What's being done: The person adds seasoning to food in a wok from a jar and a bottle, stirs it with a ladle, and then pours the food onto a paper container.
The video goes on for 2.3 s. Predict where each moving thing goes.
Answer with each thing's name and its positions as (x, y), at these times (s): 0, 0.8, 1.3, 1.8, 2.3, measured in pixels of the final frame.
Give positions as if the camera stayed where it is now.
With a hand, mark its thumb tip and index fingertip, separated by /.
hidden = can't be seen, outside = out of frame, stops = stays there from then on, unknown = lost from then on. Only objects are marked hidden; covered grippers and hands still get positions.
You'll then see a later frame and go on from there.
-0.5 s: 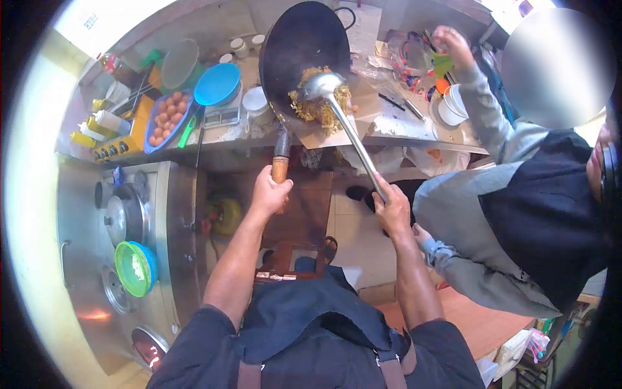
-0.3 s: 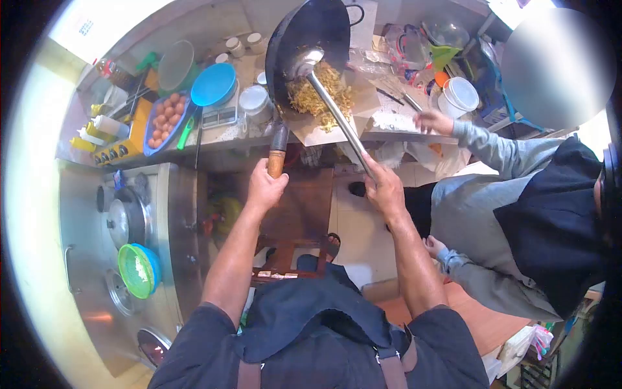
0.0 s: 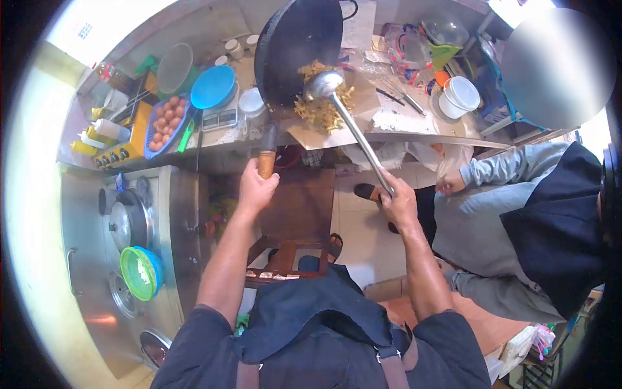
black wok with wooden handle: (297, 51) (299, 49) (289, 43) (286, 38) (286, 44)
long metal ladle: (350, 123) (364, 135) (340, 119) (344, 131) (368, 111)
portion of fried noodles: (323, 103) (331, 113) stops
left hand: (275, 172)/(266, 164) (259, 170)/(250, 157) (272, 170)/(263, 159) (274, 168)/(265, 155) (278, 174)/(268, 164)
right hand: (382, 187)/(381, 163) (389, 198)/(391, 174) (381, 200)/(383, 174) (393, 195)/(388, 171) (401, 178)/(399, 152)

